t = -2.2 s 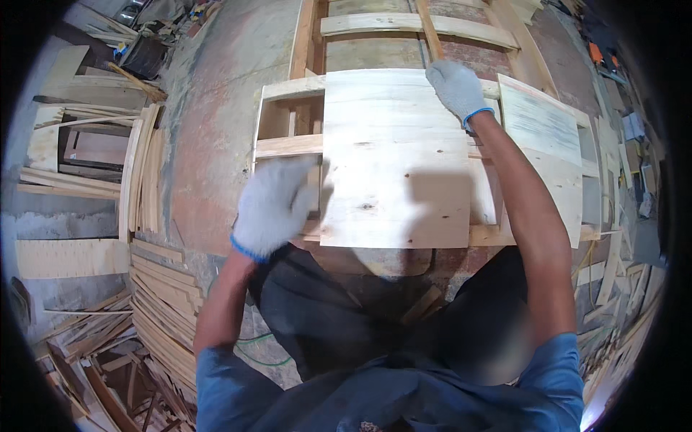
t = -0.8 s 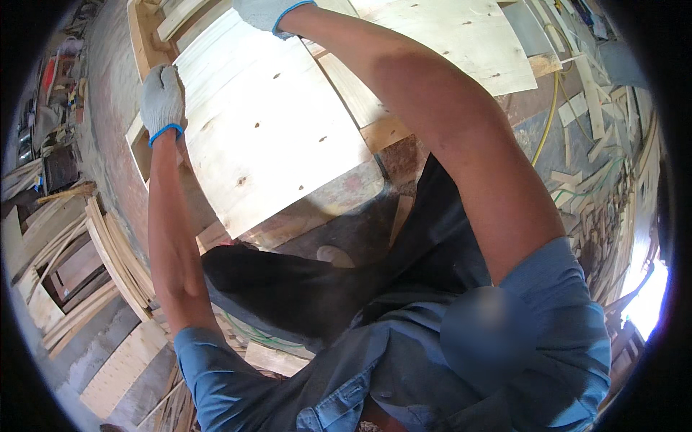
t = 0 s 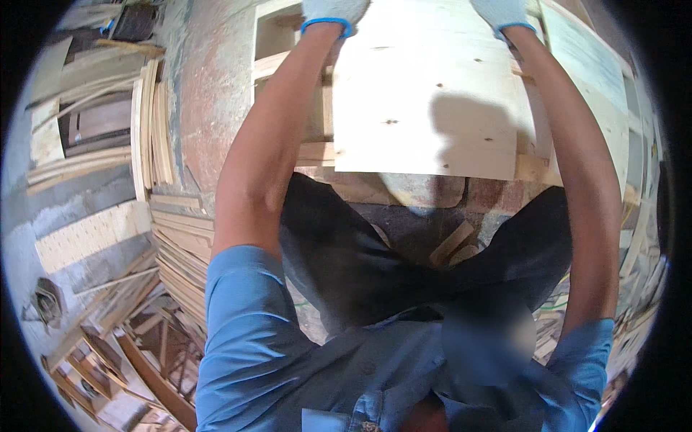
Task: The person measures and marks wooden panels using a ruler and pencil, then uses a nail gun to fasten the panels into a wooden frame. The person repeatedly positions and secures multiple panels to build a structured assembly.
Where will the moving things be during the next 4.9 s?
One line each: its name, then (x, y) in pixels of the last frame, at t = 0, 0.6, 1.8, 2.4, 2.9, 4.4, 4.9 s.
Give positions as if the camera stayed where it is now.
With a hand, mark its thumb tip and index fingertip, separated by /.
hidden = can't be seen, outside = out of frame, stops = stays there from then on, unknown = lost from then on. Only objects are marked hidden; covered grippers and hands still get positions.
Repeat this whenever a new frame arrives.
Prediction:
pale plywood panel: (424, 81) (429, 74) outside outside (422, 76) (475, 160) (475, 160)
left hand: outside outside (416, 22)/outside (420, 3)/outside outside (365, 290)/(363, 278) (325, 251)/(336, 228)
right hand: outside outside (456, 64)/(455, 37) (452, 42)/(459, 23) (489, 199)/(487, 184) outside outside

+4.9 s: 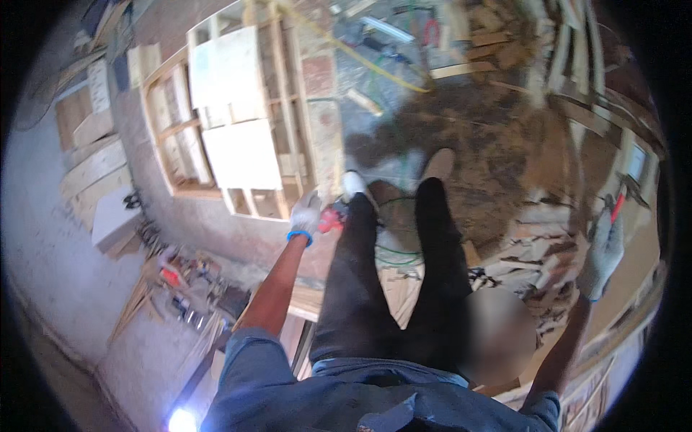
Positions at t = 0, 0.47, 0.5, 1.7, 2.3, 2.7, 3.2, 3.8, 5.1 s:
pale plywood panel: (241, 156) (244, 159) (244, 159) (257, 156) (259, 157) (260, 157) (249, 157) (211, 170) hidden
red pencil: (617, 206) (313, 148) (308, 143) (287, 169) (294, 199) (295, 217) (334, 174) (369, 189) (597, 334)
left hand: (314, 204)/(310, 196) (254, 160)/(247, 148) (255, 159)/(248, 147) (258, 156)/(250, 147) (257, 156)/(250, 147) (257, 157)/(250, 148) (272, 157)/(249, 150) (227, 189)/(215, 177) unknown
right hand: (599, 210)/(600, 196) (320, 159)/(321, 155) (315, 154)/(316, 151) (295, 174)/(292, 170) (301, 202)/(300, 198) (303, 217)/(299, 213) (335, 182)/(336, 178) (364, 198)/(367, 197) (591, 331)/(586, 329)

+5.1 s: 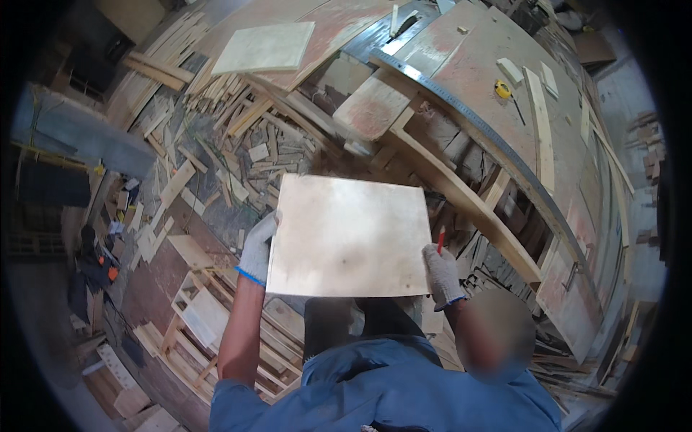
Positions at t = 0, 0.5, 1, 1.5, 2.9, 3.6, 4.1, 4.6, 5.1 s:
pale plywood panel: (350, 235) (434, 165) (433, 155) (433, 112) (419, 86) (420, 83) (423, 81) (422, 82) (425, 77)
red pencil: (441, 239) (508, 218) (508, 202) (503, 152) (482, 127) (482, 123) (482, 119) (481, 120) (483, 112)
left hand: (275, 219)/(292, 212) (345, 152)/(361, 149) (364, 135)/(375, 139) (363, 170)/(364, 182) (393, 85)/(400, 97) (392, 82)/(400, 95) (393, 81)/(400, 93) (390, 84)/(396, 93) (393, 78)/(399, 92)
right hand: (427, 248)/(422, 253) (494, 213)/(484, 215) (495, 199)/(488, 205) (490, 148)/(484, 155) (471, 121)/(470, 129) (471, 116)/(469, 125) (473, 113)/(467, 125) (472, 114)/(466, 127) (473, 108)/(469, 122)

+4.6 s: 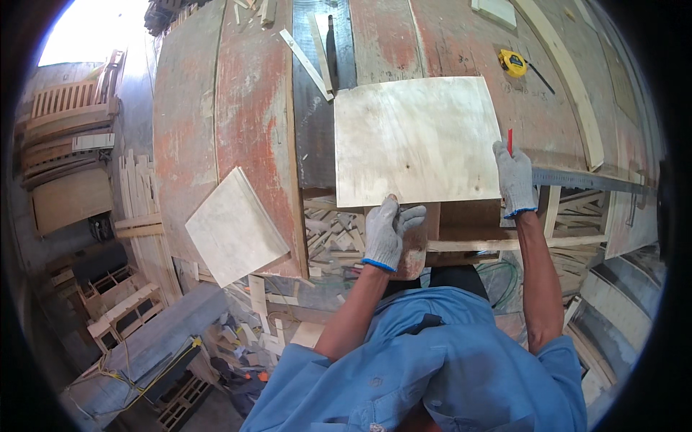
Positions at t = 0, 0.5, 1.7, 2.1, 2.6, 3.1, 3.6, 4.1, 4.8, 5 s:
pale plywood panel: (417, 140) (417, 130) (413, 100) (414, 90) (411, 95) (409, 87) (408, 76) (404, 65) stops
red pencil: (510, 141) (509, 131) (499, 102) (495, 97) (493, 103) (493, 95) (491, 84) (486, 69) (488, 76) (488, 75)
left hand: (391, 196)/(403, 193) (389, 182)/(406, 190) (383, 156)/(402, 163) (378, 142)/(397, 149) (386, 140)/(407, 148) (386, 132)/(398, 141) (387, 121)/(395, 129) (383, 106)/(392, 116) (389, 117)/(397, 122) (387, 113)/(393, 120)
right hand: (498, 142)/(496, 158) (496, 132)/(498, 154) (488, 105)/(488, 121) (485, 96)/(488, 110) (482, 104)/(485, 112) (481, 95)/(484, 110) (480, 84)/(483, 98) (476, 70)/(483, 84) (478, 76)/(482, 88) (479, 75)/(482, 87)

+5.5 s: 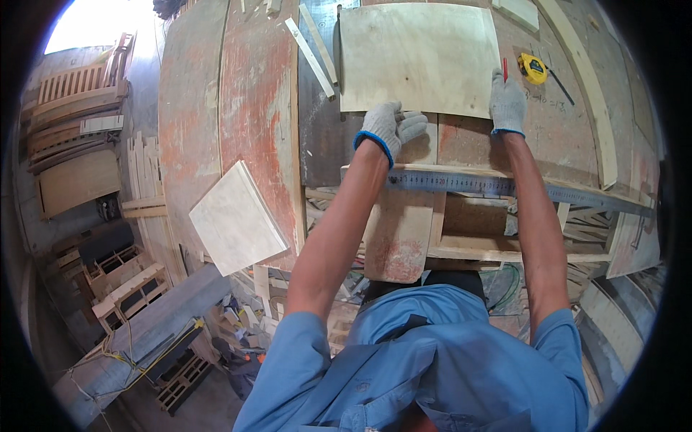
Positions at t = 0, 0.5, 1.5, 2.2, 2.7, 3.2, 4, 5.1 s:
pale plywood panel: (418, 57) (417, 41) (420, 71) (417, 51) (430, 46) (351, 239) (389, 353) (403, 358)
red pencil: (505, 69) (499, 47) (506, 82) (504, 62) (520, 62) (460, 225) (388, 315) (395, 339)
left hand: (394, 102)/(404, 108) (392, 85)/(402, 87) (398, 120)/(409, 124) (400, 100)/(409, 101) (405, 90)/(414, 87) (337, 288)/(333, 272) (406, 360)/(403, 354) (422, 361)/(422, 358)
right hand: (495, 70)/(498, 82) (490, 49)/(497, 62) (498, 83)/(499, 95) (495, 60)/(499, 72) (512, 60)/(510, 72) (452, 234)/(450, 231) (391, 321)/(401, 321) (400, 342)/(404, 340)

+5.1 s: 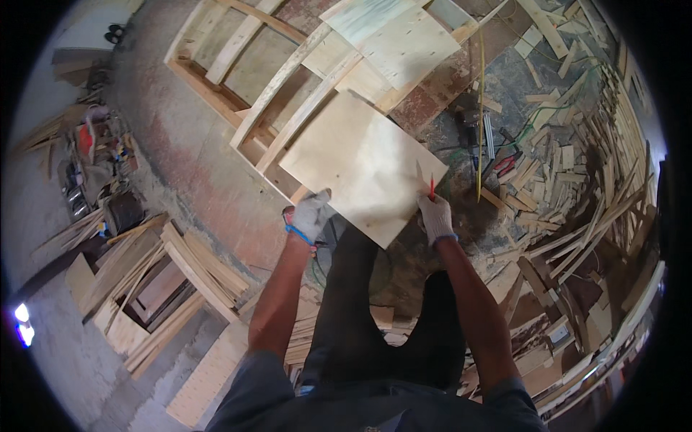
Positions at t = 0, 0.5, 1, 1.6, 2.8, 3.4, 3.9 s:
pale plywood panel: (363, 164) (311, 106) (317, 105) (320, 108) stops
gray-streaked plywood panel: (391, 35) (391, 35) (391, 35) (391, 35) (391, 35) (391, 40) (379, 50)
red pencil: (431, 188) (382, 141) (381, 140) (367, 138) (369, 142) (434, 79) (425, 92)
left hand: (325, 194)/(328, 190) (262, 130)/(262, 124) (267, 100)/(266, 99) (259, 98)/(258, 95) (272, 92)/(265, 89) (328, 21)/(324, 18) (306, 38)/(308, 36)
right hand: (421, 194)/(418, 202) (375, 145)/(373, 154) (372, 145)/(368, 155) (361, 143)/(361, 154) (364, 145)/(363, 155) (424, 82)/(419, 92) (415, 95)/(409, 104)

